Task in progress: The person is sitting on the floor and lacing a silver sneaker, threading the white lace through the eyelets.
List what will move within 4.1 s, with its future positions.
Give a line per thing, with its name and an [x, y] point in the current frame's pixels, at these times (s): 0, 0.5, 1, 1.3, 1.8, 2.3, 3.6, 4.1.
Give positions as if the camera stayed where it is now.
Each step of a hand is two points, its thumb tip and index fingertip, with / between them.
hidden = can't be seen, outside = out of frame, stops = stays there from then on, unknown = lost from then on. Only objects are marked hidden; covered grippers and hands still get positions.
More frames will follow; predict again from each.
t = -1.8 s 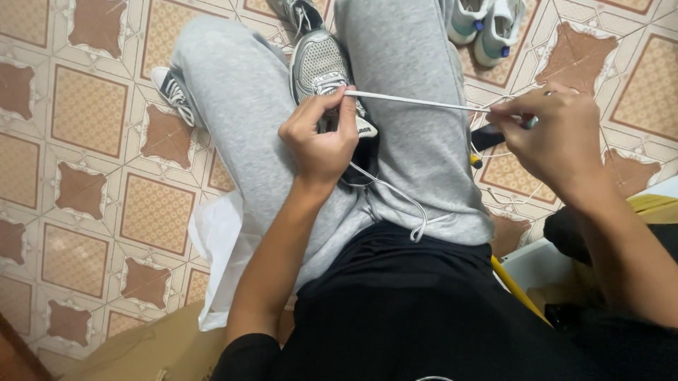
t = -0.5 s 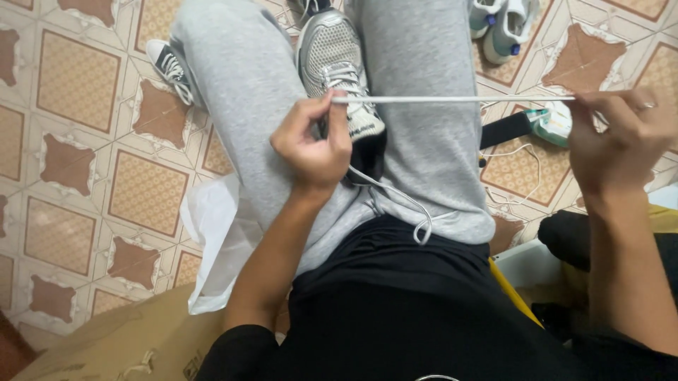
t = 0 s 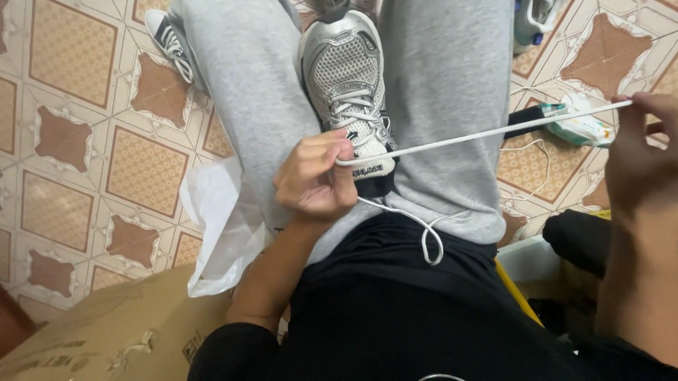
white shoelace: [456, 141] [456, 131] [424, 159] [339, 183] [292, 137] [386, 285] [455, 163] [452, 157]
left hand: [346, 150]/[341, 156] [360, 139]/[354, 142] [364, 195]/[360, 207] [300, 211]/[292, 215] [295, 158]/[245, 138] [367, 190]/[332, 216] [383, 141]/[383, 130] [383, 139]/[383, 133]

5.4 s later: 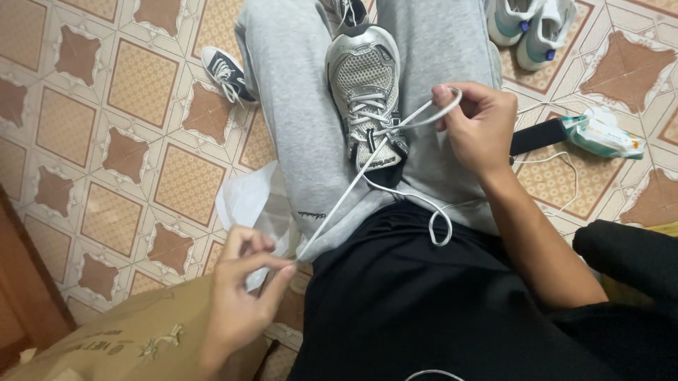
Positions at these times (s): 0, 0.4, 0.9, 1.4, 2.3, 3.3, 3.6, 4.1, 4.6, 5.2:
white shoelace: [366, 167] [340, 186] [305, 216] [304, 216] [374, 146] [383, 162] [398, 150] [403, 160] [394, 157] [388, 143]
silver mesh sneaker: [367, 104] [367, 104] [365, 101] [364, 101] [366, 89] [369, 90] [367, 91] [372, 97] [368, 93] [369, 89]
left hand: [297, 269]/[296, 269] [215, 337]/[215, 336] outside outside [357, 131]/[353, 116] [364, 127]/[355, 112] [363, 128]/[355, 112] [369, 134]/[366, 122] [365, 131]/[363, 124] [369, 116]/[364, 121]
right hand: [435, 87]/[430, 104] [426, 109]/[424, 108] [397, 129]/[402, 132] [390, 127]/[393, 131] [396, 117]/[399, 112] [399, 181]/[403, 184] [438, 177]/[434, 177] [443, 190]/[438, 190] [411, 182]/[408, 178] [400, 160]/[398, 157]

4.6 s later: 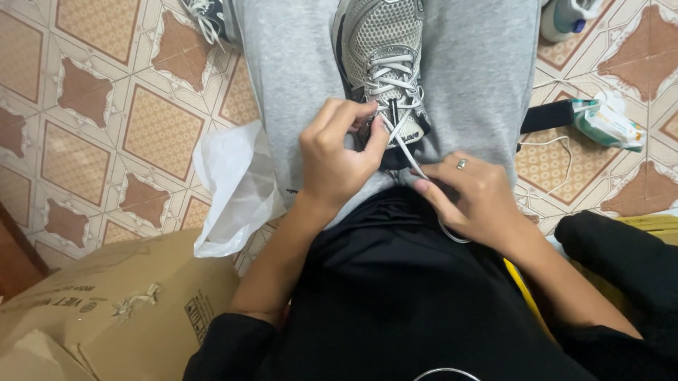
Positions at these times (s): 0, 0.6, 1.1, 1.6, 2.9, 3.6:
white shoelace: [405, 150] [400, 133] [398, 128] [393, 125] stops
silver mesh sneaker: [386, 72] [386, 66] [387, 65] [387, 61] [388, 65] [395, 61]
left hand: [375, 118]/[374, 110] [381, 99]/[375, 104] [374, 96]/[375, 101] [376, 87]/[383, 89] [372, 98]/[383, 84] [374, 99]/[380, 98]
right hand: [419, 179]/[416, 173] [410, 154]/[408, 149] [409, 147]/[415, 135] [400, 141]/[404, 134] [409, 121]/[412, 119] [412, 126]/[414, 121]

